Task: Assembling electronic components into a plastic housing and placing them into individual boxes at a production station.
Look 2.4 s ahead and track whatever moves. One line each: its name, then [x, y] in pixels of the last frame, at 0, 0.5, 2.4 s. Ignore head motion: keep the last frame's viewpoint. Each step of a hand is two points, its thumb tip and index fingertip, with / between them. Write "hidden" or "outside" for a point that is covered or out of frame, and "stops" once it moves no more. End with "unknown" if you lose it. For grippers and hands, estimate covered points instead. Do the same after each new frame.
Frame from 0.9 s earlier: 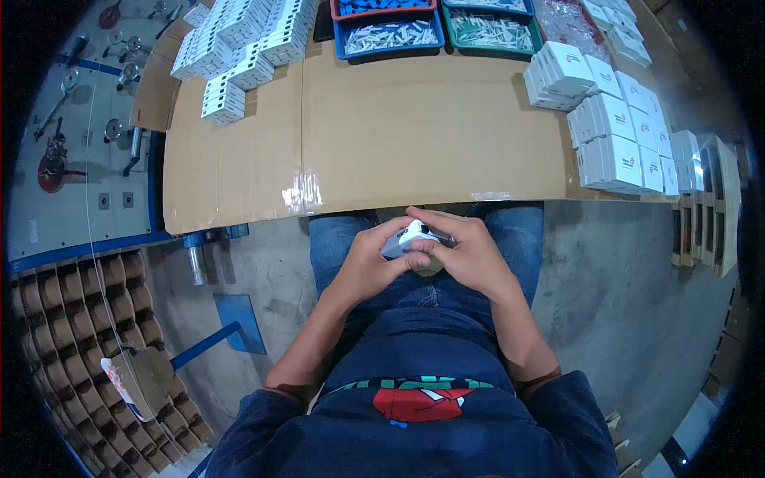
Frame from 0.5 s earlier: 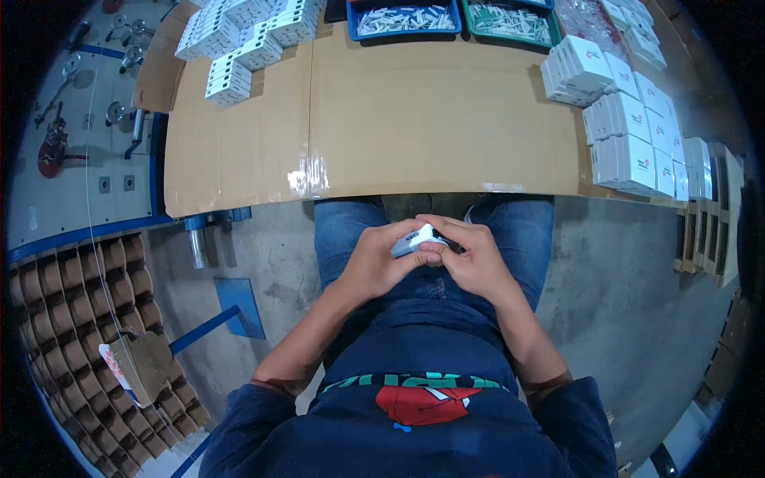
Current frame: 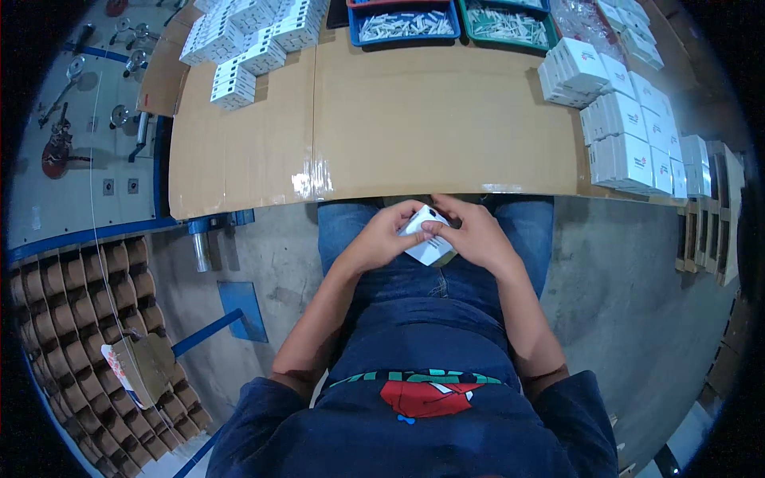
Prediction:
white plastic housing base with blue connector: [428, 232] [420, 209] [428, 210]
white plastic housing cover: [426, 238] [418, 222] [501, 187]
left hand: [433, 236]/[435, 216] [424, 225]/[416, 190] [392, 178]/[441, 174]
right hand: [427, 224]/[432, 200] [432, 223]/[429, 198] [507, 214]/[496, 149]

